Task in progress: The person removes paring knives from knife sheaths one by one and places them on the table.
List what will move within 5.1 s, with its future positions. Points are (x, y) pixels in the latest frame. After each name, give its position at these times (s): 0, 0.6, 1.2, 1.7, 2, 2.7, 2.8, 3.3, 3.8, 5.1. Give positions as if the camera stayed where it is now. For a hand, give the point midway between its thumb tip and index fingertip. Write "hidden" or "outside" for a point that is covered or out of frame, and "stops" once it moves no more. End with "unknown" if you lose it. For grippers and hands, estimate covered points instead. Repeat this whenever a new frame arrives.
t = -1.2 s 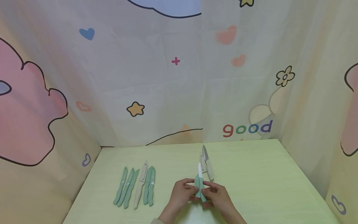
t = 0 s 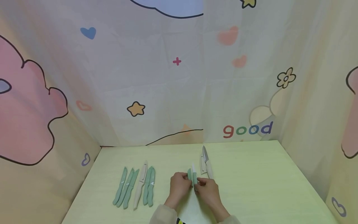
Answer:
green paring knife with white blade: (195, 176) (194, 173) (193, 170) (193, 167) stops
green knife sheath: (190, 176) (190, 173) (189, 171) stops
left hand: (189, 175) (190, 174) (190, 173) (189, 168) (188, 167) (184, 169) (183, 170) (176, 176) (168, 179) (158, 182)
right hand: (196, 178) (194, 175) (194, 175) (194, 173) (194, 172) (189, 170) (187, 171) (180, 177) (175, 181) (161, 188)

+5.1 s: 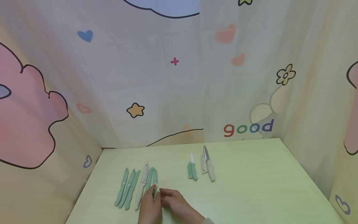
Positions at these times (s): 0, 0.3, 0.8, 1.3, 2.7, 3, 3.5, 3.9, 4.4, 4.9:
green paring knife with white blade: (155, 189) (157, 189) (159, 188) (160, 187) (176, 189) (180, 189) (190, 191) (196, 191) (198, 192) (199, 194)
green knife sheath: (155, 176) (158, 176) (158, 176) (158, 174) (176, 174) (180, 174) (189, 174) (196, 174) (197, 175) (197, 177)
left hand: (159, 183) (158, 183) (159, 184) (160, 183) (178, 184) (182, 184) (190, 185) (197, 183) (196, 173) (196, 171)
right hand: (162, 188) (163, 189) (166, 189) (169, 188) (179, 186) (183, 187) (191, 188) (196, 187) (198, 188) (199, 191)

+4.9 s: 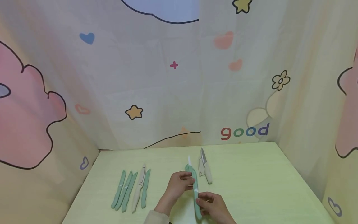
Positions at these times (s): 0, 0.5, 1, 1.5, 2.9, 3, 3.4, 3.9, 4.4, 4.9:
green paring knife with white blade: (196, 195) (197, 195) (197, 195) (197, 197) (196, 203) (196, 204) (196, 207) (196, 204) (200, 200) (201, 196)
green knife sheath: (195, 179) (196, 179) (196, 178) (196, 179) (193, 176) (193, 176) (191, 176) (189, 178) (192, 185) (195, 192)
left hand: (194, 173) (196, 172) (196, 173) (195, 173) (192, 170) (192, 170) (190, 170) (189, 171) (192, 177) (195, 183)
right hand: (196, 193) (197, 193) (198, 193) (197, 195) (196, 203) (196, 203) (196, 206) (197, 204) (199, 198) (200, 193)

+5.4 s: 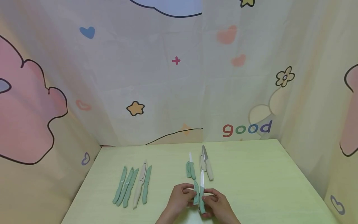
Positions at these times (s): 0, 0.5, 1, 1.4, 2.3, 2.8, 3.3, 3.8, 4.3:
green paring knife with white blade: (202, 191) (200, 190) (194, 186) (188, 184) (180, 179) (178, 176) (177, 173) (175, 170) (174, 169)
green knife sheath: (196, 192) (195, 194) (189, 192) (183, 189) (176, 181) (174, 177) (172, 174) (171, 172) (171, 171)
left hand: (196, 184) (196, 187) (190, 185) (185, 182) (176, 177) (175, 177) (173, 174) (172, 171) (173, 169)
right hand: (201, 188) (200, 188) (195, 187) (189, 185) (182, 182) (180, 177) (178, 176) (177, 173) (177, 171)

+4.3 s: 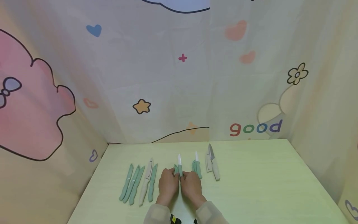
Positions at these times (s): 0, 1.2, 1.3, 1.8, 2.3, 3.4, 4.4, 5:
green paring knife with white blade: (152, 183) (152, 183) (152, 183) (152, 183) (154, 184) (157, 185) (164, 185) (175, 185)
green knife sheath: (154, 172) (154, 172) (154, 172) (154, 172) (154, 172) (159, 173) (164, 170) (173, 170)
left hand: (178, 168) (167, 177) (164, 177) (158, 180) (157, 181) (155, 179) (165, 178) (176, 180)
right hand: (183, 170) (175, 178) (173, 179) (165, 181) (159, 183) (162, 184) (169, 181) (177, 184)

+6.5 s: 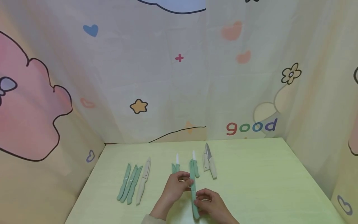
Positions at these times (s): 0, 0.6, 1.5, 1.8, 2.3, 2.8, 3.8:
green paring knife with white blade: (194, 192) (199, 196) (201, 200) (201, 201) (201, 204) (203, 206) (205, 195)
green knife sheath: (192, 176) (197, 179) (199, 182) (197, 180) (194, 179) (185, 175) (195, 190)
left hand: (193, 174) (197, 175) (198, 175) (196, 173) (193, 172) (186, 170) (196, 183)
right hand: (194, 192) (199, 194) (202, 198) (201, 200) (202, 204) (204, 205) (206, 192)

